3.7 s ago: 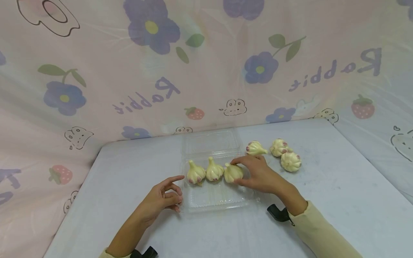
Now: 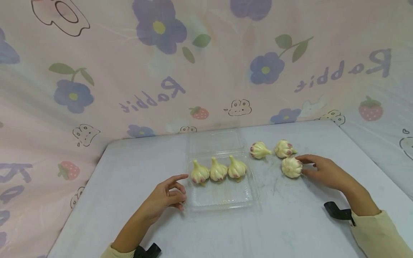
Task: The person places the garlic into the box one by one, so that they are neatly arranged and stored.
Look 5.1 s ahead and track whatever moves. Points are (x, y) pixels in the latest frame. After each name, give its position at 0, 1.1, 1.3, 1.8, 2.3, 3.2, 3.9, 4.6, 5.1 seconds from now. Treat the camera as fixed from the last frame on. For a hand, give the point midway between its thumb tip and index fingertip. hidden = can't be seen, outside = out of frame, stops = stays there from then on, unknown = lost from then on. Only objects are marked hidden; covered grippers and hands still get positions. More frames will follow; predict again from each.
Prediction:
garlic bulb: (292, 167) (287, 168) (287, 167) (290, 172) (280, 171) (280, 176) stops
right hand: (302, 166) (300, 167) (300, 165) (297, 164) (288, 170) (284, 178) stops

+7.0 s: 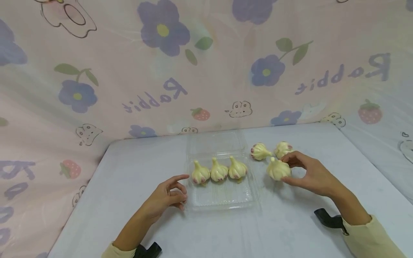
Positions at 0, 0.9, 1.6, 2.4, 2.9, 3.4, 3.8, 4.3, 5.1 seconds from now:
garlic bulb: (279, 170) (265, 166) (249, 170) (231, 175) (219, 178) (210, 180) (207, 186) (206, 193) (207, 195)
right hand: (285, 172) (272, 167) (256, 170) (238, 175) (225, 178) (216, 181) (211, 187) (210, 193) (212, 194)

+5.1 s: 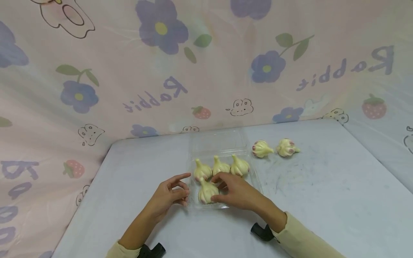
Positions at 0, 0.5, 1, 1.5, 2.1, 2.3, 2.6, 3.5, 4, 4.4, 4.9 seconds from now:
garlic bulb: (286, 148) (286, 148) (286, 148) (286, 148) (286, 148) (285, 148) (285, 148) (285, 149) (284, 147) (291, 148) (285, 165)
right hand: (213, 193) (214, 195) (214, 193) (230, 176) (286, 146) (294, 146) (297, 147) (299, 156) (300, 150) (302, 140) (291, 157)

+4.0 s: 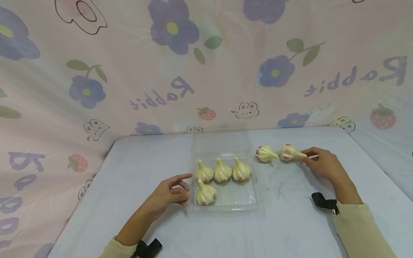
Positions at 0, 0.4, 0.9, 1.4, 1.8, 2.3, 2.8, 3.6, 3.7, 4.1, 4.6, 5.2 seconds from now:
garlic bulb: (289, 153) (296, 154) (290, 170) (280, 179) (279, 180) (279, 185) (280, 190) (280, 192) (280, 192) (281, 193) (282, 191) (281, 175)
right hand: (305, 156) (308, 146) (296, 162) (282, 176) (278, 182) (284, 182) (283, 189) (285, 190) (285, 191) (285, 194) (285, 193) (284, 176)

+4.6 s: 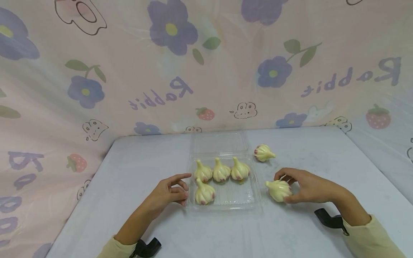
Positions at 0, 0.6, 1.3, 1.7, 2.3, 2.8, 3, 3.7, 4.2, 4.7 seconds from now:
garlic bulb: (279, 190) (279, 173) (280, 170) (280, 168) (281, 164) (281, 162) (280, 162) (278, 163) (272, 167) (264, 169)
right hand: (283, 192) (282, 175) (286, 175) (287, 173) (287, 166) (286, 164) (286, 164) (282, 166) (277, 169) (270, 170)

